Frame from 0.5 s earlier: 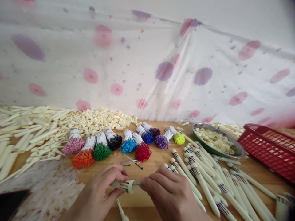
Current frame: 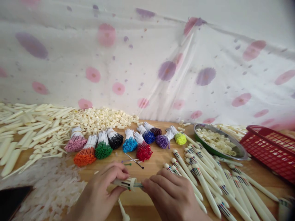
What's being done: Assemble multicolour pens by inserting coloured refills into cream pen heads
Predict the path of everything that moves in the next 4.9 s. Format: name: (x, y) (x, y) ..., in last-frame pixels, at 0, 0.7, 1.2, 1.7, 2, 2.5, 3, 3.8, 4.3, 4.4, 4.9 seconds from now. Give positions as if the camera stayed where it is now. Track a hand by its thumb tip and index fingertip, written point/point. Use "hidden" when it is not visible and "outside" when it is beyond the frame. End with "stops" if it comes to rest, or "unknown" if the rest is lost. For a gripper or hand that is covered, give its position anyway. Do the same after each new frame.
cream slotted pen barrel: (124, 183) (122, 181) (124, 184) (126, 183) (115, 167) (107, 159) (108, 162) (111, 166) stops
bundle of light blue refills: (130, 142) (130, 142) (130, 142) (130, 142) (130, 142) (130, 142) (130, 142) (130, 142) (127, 145) (127, 144) (126, 135)
left hand: (123, 183)/(126, 182) (123, 179)/(120, 181) (125, 181)/(122, 185) (124, 181)/(122, 182) (118, 168)/(114, 168) (113, 159)/(109, 157) (116, 163)/(111, 161) (117, 166)/(112, 165) (116, 166)/(111, 165) stops
right hand: (148, 187)/(143, 187) (150, 183)/(143, 186) (149, 186)/(142, 192) (149, 185)/(143, 191) (146, 180)/(144, 179) (134, 143)/(137, 146) unknown

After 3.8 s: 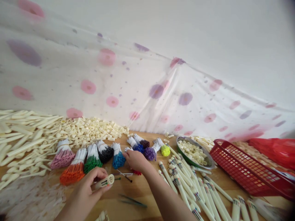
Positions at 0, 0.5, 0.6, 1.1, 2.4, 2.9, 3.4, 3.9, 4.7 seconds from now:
light blue tipped refill: hidden hidden hidden (125, 156) hidden (135, 172) (132, 174) (127, 179) (117, 184)
bundle of light blue refills: (118, 157) (118, 158) (118, 158) (120, 150) stops
left hand: (109, 182)/(105, 182) (108, 182)/(103, 181) (107, 183)/(103, 181) (107, 182)/(104, 181) (105, 182)/(102, 181) (107, 184)/(104, 183) (97, 185)/(102, 184) (99, 186)/(104, 185) (102, 187)/(107, 188)
right hand: (122, 157)/(124, 154) (121, 159)/(122, 158) (121, 158)/(122, 157) (127, 164)/(132, 167) (124, 169)/(121, 168) (137, 164)/(136, 157) (143, 175)/(147, 175) (138, 181)/(141, 182) (121, 184)/(120, 189)

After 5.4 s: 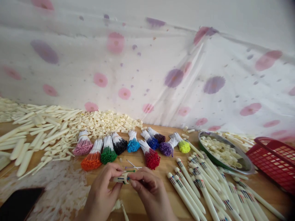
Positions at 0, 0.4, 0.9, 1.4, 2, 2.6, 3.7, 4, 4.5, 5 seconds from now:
cream slotted pen barrel: (120, 179) (121, 178) (123, 179) (123, 179) (122, 176) (121, 177) (118, 171) (119, 173) (121, 175) (120, 176)
bundle of red refills: (151, 156) (151, 156) (151, 156) (151, 156) (151, 156) (151, 156) (151, 156) (149, 160) (147, 162) (144, 157)
left hand: (117, 176)/(121, 178) (116, 175)/(122, 180) (118, 175)/(124, 182) (117, 176)/(124, 182) (115, 173)/(122, 178) (122, 173)/(122, 176) (124, 172)/(120, 170) (125, 174)/(121, 172) (126, 176)/(123, 175) (119, 176)/(121, 174)
right hand: (130, 181)/(127, 180) (129, 183)/(128, 179) (131, 183)/(127, 181) (129, 181)/(126, 186) (133, 183)/(128, 178) (129, 186)/(125, 180) (156, 150)/(158, 155) (152, 154)/(155, 162) (150, 157)/(153, 166) (166, 178)/(175, 185)

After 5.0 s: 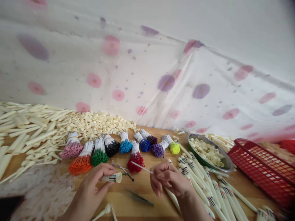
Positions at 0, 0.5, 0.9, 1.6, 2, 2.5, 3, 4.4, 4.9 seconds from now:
cream slotted pen barrel: (111, 178) (113, 185) (113, 187) (114, 188) (115, 186) (117, 187) (117, 187) (120, 195) (120, 199)
red tipped refill: (143, 168) (131, 186) (129, 190) (124, 188) hidden hidden hidden hidden hidden
left hand: (110, 179)/(113, 176) (105, 182)/(111, 186) (105, 183)/(113, 181) (106, 184)/(119, 179) (107, 183)/(119, 181) (111, 185)/(117, 187) (113, 185)/(117, 187) (125, 199)/(122, 196) (125, 205)/(123, 198)
right hand: (156, 178)/(165, 185) (147, 193)/(155, 198) (143, 195)/(150, 201) (129, 181)/(128, 200) (138, 176)/(136, 182) (127, 191)/(123, 193) (128, 189)/(122, 192) (132, 198)/(125, 199) (135, 196)/(126, 208)

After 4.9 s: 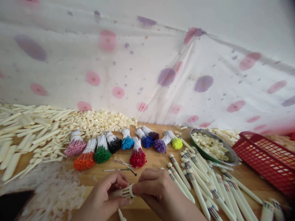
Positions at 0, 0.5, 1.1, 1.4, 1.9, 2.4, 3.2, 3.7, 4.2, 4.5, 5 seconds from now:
cream slotted pen barrel: (122, 193) (118, 182) (119, 183) (118, 181) (119, 186) (120, 184) (119, 183) (121, 185) (115, 172) (113, 166) (112, 170)
left hand: (127, 199)/(125, 192) (121, 184)/(120, 184) (122, 183)/(121, 183) (120, 182)/(120, 182) (126, 189)/(123, 183) (128, 187)/(124, 181) (127, 185)/(123, 181) (127, 189)/(123, 183) (120, 174)/(114, 171) (117, 170)/(114, 170) (118, 171)/(113, 172)
right hand: (136, 190)/(128, 201) (132, 188)/(127, 182) (129, 189)/(126, 186) (128, 195)/(124, 187) (133, 194)/(126, 187) (132, 190)/(124, 183) (126, 185)/(126, 184) (136, 192)/(129, 191) (160, 148)/(159, 150) (167, 140)/(169, 150) (149, 136)/(150, 137)

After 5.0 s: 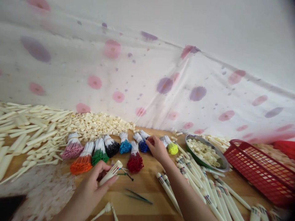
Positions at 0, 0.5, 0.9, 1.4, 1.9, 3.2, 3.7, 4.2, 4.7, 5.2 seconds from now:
cream slotted pen barrel: (111, 174) (111, 173) (137, 168) (124, 170) (120, 173) (126, 188) (126, 189) (127, 190) (126, 191) (121, 179)
dark blue tipped refill: hidden hidden hidden hidden hidden (147, 198) (147, 197) (147, 198) (148, 198) (139, 180)
bundle of dark blue refills: (142, 144) (142, 145) (147, 153) (146, 154) (146, 155) (149, 154) stops
bundle of purple refills: (163, 142) (163, 142) (168, 148) (167, 155) stops
left hand: (117, 176)/(112, 177) (117, 174)/(112, 177) (139, 169)/(136, 172) (129, 172)/(125, 175) (123, 174)/(121, 177) (122, 191)/(129, 181) (124, 190)/(130, 181) (121, 192)/(131, 183) (121, 192)/(128, 187) (118, 181)/(124, 174)
right hand: (147, 141)/(147, 142) (141, 140)/(143, 137) (147, 144)/(148, 141) (143, 155)/(149, 153) (149, 155)/(149, 163) (155, 204)/(168, 213) (155, 205)/(167, 214) (157, 206)/(167, 216) (155, 203)/(168, 212) (147, 182)/(151, 195)

